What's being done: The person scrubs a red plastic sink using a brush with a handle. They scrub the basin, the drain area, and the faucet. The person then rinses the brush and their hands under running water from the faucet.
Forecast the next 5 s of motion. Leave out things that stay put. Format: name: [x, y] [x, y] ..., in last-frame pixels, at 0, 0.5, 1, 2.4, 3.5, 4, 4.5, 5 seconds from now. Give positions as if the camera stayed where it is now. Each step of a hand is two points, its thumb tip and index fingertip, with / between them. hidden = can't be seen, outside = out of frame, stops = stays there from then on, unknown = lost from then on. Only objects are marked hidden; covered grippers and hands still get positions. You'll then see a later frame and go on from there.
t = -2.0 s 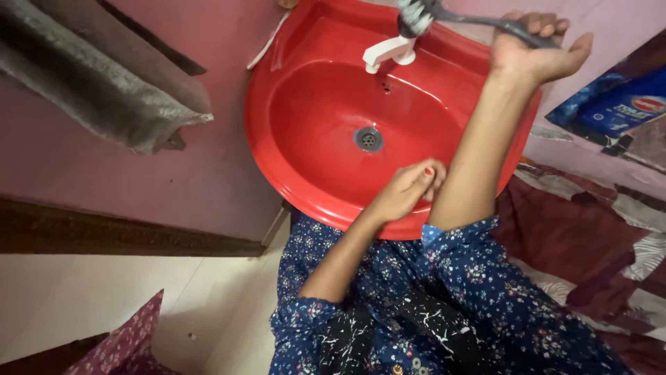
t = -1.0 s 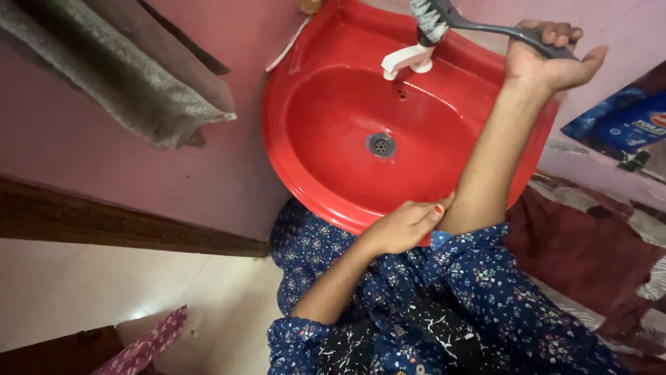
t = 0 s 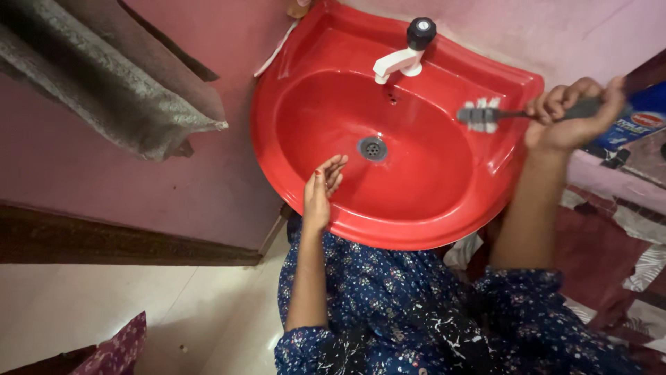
grey scrub brush with white bristles: [523, 114] [514, 109] [514, 151] [537, 162] [545, 162] [534, 149] [539, 166] [545, 157]
right hand: [622, 92]/[572, 112] [556, 107]/[532, 112] [592, 142]/[549, 155] [644, 204]/[563, 167] [659, 185]/[569, 167] [645, 166]/[556, 158] [659, 174]/[564, 171] [665, 179]/[580, 159]

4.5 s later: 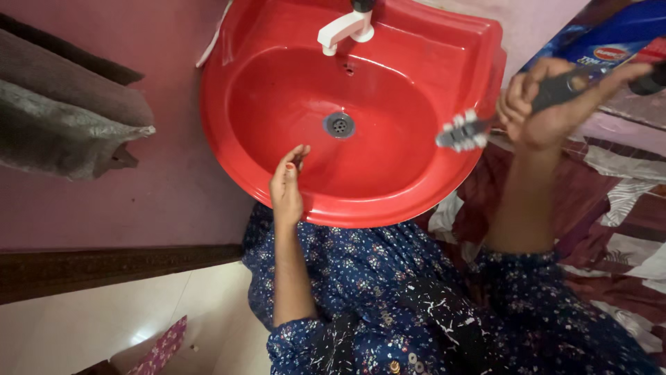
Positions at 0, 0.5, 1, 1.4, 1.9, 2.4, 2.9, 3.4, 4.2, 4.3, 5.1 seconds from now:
grey scrub brush with white bristles: [510, 112] [515, 101] [512, 106] [485, 67] [491, 104] [485, 137] [425, 136] [417, 139] [380, 128] [362, 159] [363, 135]
left hand: [290, 165]/[299, 149] [287, 165]/[296, 149] [289, 164]/[297, 147] [292, 164]/[301, 148] [294, 164]/[301, 148] [301, 168]/[309, 154] [305, 166]/[312, 154] [306, 168]/[310, 154] [304, 169]/[310, 155] [295, 170]/[298, 152] [270, 189]/[267, 155]
right hand: [635, 99]/[537, 113] [643, 103]/[552, 98] [620, 93]/[530, 106] [548, 79]/[496, 69] [580, 108]/[526, 110] [590, 142]/[527, 148] [430, 124]/[426, 136] [435, 139]/[434, 131] [385, 141]/[395, 136] [383, 163]/[377, 156] [377, 131]/[373, 132]

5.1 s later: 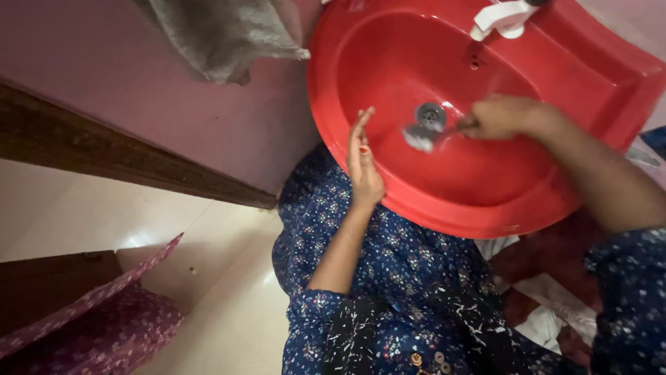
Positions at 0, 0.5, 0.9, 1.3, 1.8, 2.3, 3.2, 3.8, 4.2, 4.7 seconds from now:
grey scrub brush with white bristles: [452, 131] [457, 131] [457, 130] [428, 123] [415, 116] [425, 100] [475, 143] [451, 151] [442, 155] [441, 126]
left hand: [363, 149]/[366, 112] [362, 147]/[367, 113] [361, 147]/[368, 113] [364, 148]/[372, 112] [361, 149]/[371, 114] [362, 147]/[370, 113] [363, 148]/[373, 113] [364, 147]/[373, 113] [368, 148]/[378, 115] [371, 148]/[380, 115]
right hand: [470, 134]/[462, 133] [467, 138]/[460, 135] [473, 136]/[471, 137] [449, 130]/[444, 124] [434, 126]/[432, 121] [433, 116]/[428, 108] [491, 153]/[491, 153] [462, 160]/[462, 153] [460, 167]/[460, 160] [438, 136]/[445, 132]

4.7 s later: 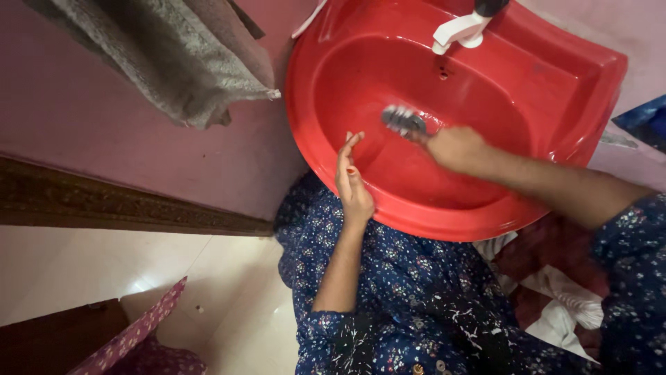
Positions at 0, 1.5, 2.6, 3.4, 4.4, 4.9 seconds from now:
grey scrub brush with white bristles: [421, 136] [416, 92] [483, 100] [473, 106] [514, 103] [524, 129]
left hand: [351, 168]/[357, 135] [353, 166]/[353, 133] [360, 159]/[357, 131] [359, 158]/[357, 133] [363, 161]/[360, 135] [363, 162]/[360, 136]
right hand: [420, 147]/[427, 142] [433, 96]/[423, 90] [518, 109]/[488, 96] [506, 122]/[483, 111] [539, 120]/[519, 100] [547, 141]/[544, 137]

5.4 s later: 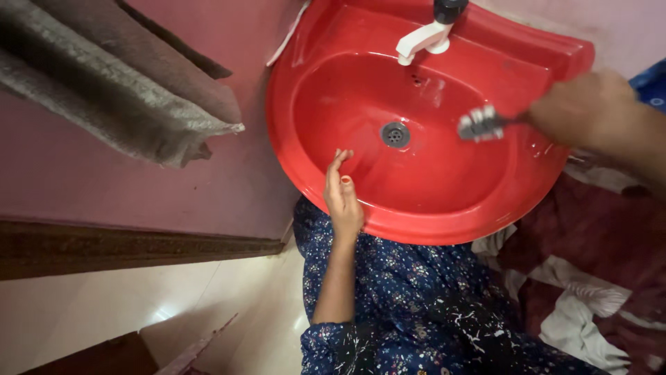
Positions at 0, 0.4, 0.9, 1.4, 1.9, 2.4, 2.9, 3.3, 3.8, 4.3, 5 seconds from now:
grey scrub brush with white bristles: [516, 120] [426, 100] [448, 105] [388, 101] [388, 86] [422, 117] [370, 135] [399, 78] [406, 101] [406, 110] [443, 166]
left hand: [348, 176]/[344, 154] [352, 170]/[348, 150] [346, 169]/[343, 149] [353, 169]/[350, 151] [349, 171]/[346, 152] [339, 179]/[338, 152] [326, 182]/[325, 149] [331, 179]/[332, 150] [335, 180]/[333, 153] stops
right hand: [543, 120]/[535, 120] [449, 107]/[431, 95] [474, 108]/[457, 102] [411, 109]/[387, 97] [419, 97]/[397, 86] [438, 122]/[437, 121] [394, 137]/[381, 134] [412, 88]/[413, 79] [419, 116]/[420, 115] [422, 117]/[422, 115] [461, 169]/[464, 169]

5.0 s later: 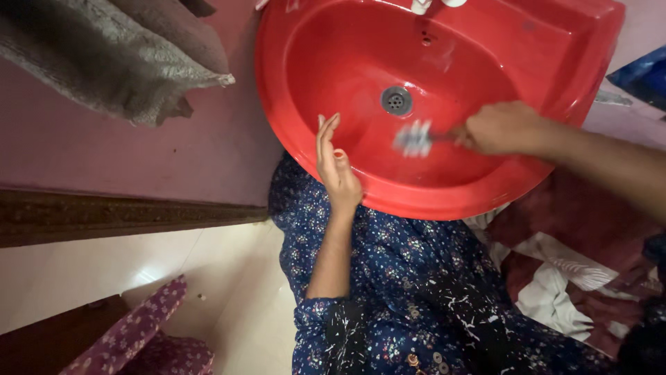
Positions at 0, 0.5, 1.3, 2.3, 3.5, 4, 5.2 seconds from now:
grey scrub brush with white bristles: [447, 136] [439, 123] [416, 129] [414, 91] [501, 139] [476, 170] [434, 74]
right hand: [467, 140]/[469, 140] [455, 137]/[455, 134] [424, 140]/[430, 140] [436, 113]/[439, 113] [537, 183]/[535, 172] [512, 182]/[522, 176] [459, 92]/[442, 77]

